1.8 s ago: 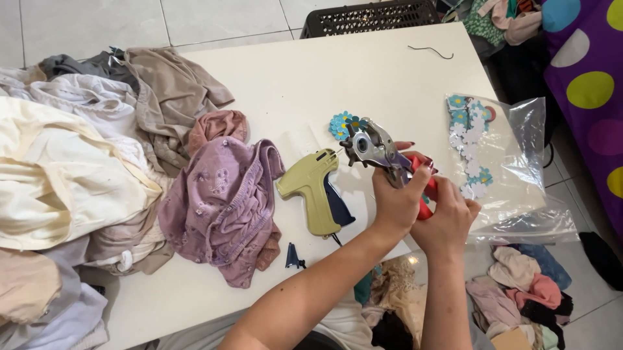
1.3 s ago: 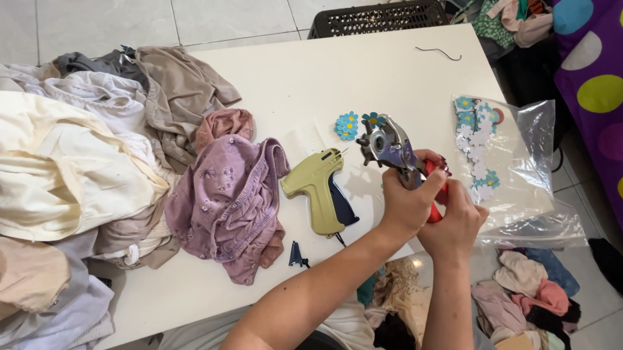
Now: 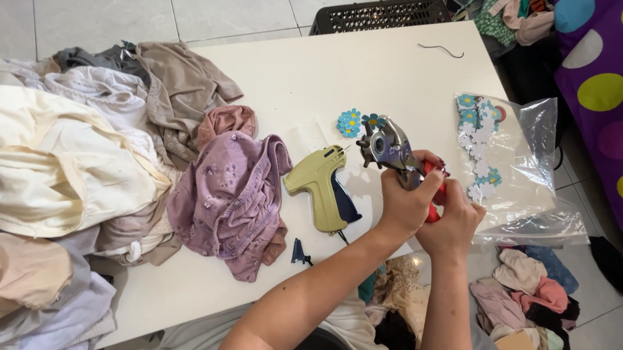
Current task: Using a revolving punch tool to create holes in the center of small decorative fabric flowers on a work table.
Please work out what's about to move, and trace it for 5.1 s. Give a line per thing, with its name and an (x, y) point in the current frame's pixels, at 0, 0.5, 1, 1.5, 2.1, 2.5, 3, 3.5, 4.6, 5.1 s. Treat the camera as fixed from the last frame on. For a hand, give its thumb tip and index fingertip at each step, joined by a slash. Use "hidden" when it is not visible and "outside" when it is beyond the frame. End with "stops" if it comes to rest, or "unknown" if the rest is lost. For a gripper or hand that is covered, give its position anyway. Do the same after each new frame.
revolving punch pliers with red handles: (407, 166) (400, 166) (406, 168) (447, 178) (435, 177) (420, 173) (476, 188) (563, 206) (487, 187) (443, 179)
small blue fabric flower: (373, 122) (362, 124) (372, 124) (429, 123) (413, 125) (389, 116) (361, 103) hidden hidden hidden
small blue fabric flower: hidden hidden hidden hidden (391, 185) (391, 185) (391, 185) (391, 185) (399, 182) (397, 149)
left hand: (437, 169)/(434, 162) (435, 169)/(433, 163) (440, 171)/(438, 165) (418, 192)/(407, 122) (402, 124)/(405, 120) (383, 114)/(384, 118) (355, 102)/(358, 106) (352, 120)/(355, 102) (395, 177)/(393, 180) (402, 145)/(391, 147)
right hand: (425, 210)/(434, 190) (416, 210)/(431, 189) (426, 212)/(435, 194) (442, 225)/(453, 201) (438, 226)/(453, 198) (427, 226)/(457, 187) (452, 223)/(497, 206) (494, 230)/(533, 220) (455, 224)/(496, 209) (434, 223)/(471, 203)

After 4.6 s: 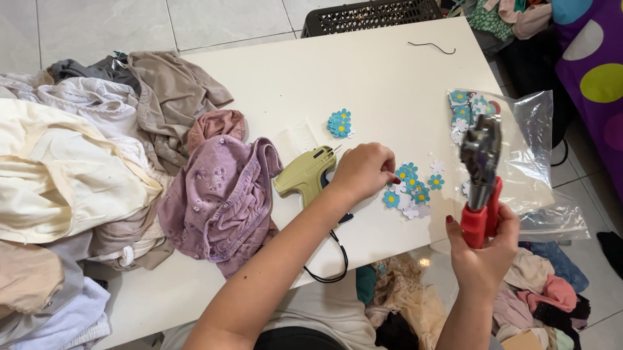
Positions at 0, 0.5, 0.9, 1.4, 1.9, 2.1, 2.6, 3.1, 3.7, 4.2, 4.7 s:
revolving punch pliers with red handles: (481, 182) (437, 176) (410, 178) (400, 170) (397, 168) (397, 168) (397, 168) (399, 169) (390, 152) (389, 150) (394, 159)
small blue fabric flower: (391, 180) (385, 147) (369, 117) (361, 121) (354, 118) (352, 118) (352, 120) (353, 121) (353, 106) (351, 105) (357, 113)
left hand: (390, 175)/(388, 178) (394, 143)/(383, 146) (366, 115)/(366, 113) (362, 119)/(362, 118) (357, 119)/(356, 117) (357, 119)/(356, 118) (356, 121)/(358, 118) (359, 121)/(359, 119) (420, 154)/(392, 136) (424, 149)/(407, 139) (428, 158)/(422, 156)
right hand: (450, 221)/(491, 205) (430, 220)/(466, 199) (420, 229)/(455, 201) (410, 222)/(443, 189) (403, 221)/(437, 185) (403, 220)/(437, 183) (406, 220)/(437, 181) (409, 219)/(432, 185) (404, 200)/(422, 177) (400, 197)/(420, 176) (402, 202)/(423, 182)

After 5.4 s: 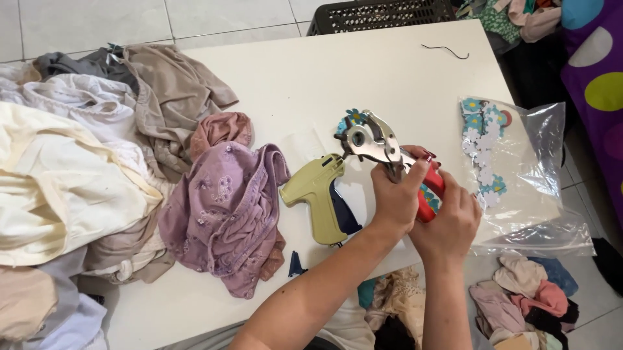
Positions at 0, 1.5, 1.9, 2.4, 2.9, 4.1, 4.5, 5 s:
revolving punch pliers with red handles: (397, 161) (394, 164) (393, 162) (440, 158) (425, 163) (470, 169) (481, 172) (462, 171)
small blue fabric flower: (355, 117) (354, 121) (355, 118) (431, 93) (414, 97) hidden hidden hidden
small blue fabric flower: hidden hidden hidden hidden hidden hidden (411, 187) (379, 116)
left hand: (430, 159)/(425, 156) (425, 162)/(420, 162) (422, 161)/(417, 161) (392, 140)/(401, 102) (407, 96)/(408, 97) (404, 195)/(409, 183) (414, 196)/(411, 181) (375, 120)/(378, 100)
right hand: (413, 202)/(443, 173) (403, 203)/(431, 180) (401, 203)/(425, 184) (434, 210)/(440, 184) (418, 217)/(439, 178) (432, 212)/(469, 191) (438, 216)/(475, 197) (433, 216)/(471, 197)

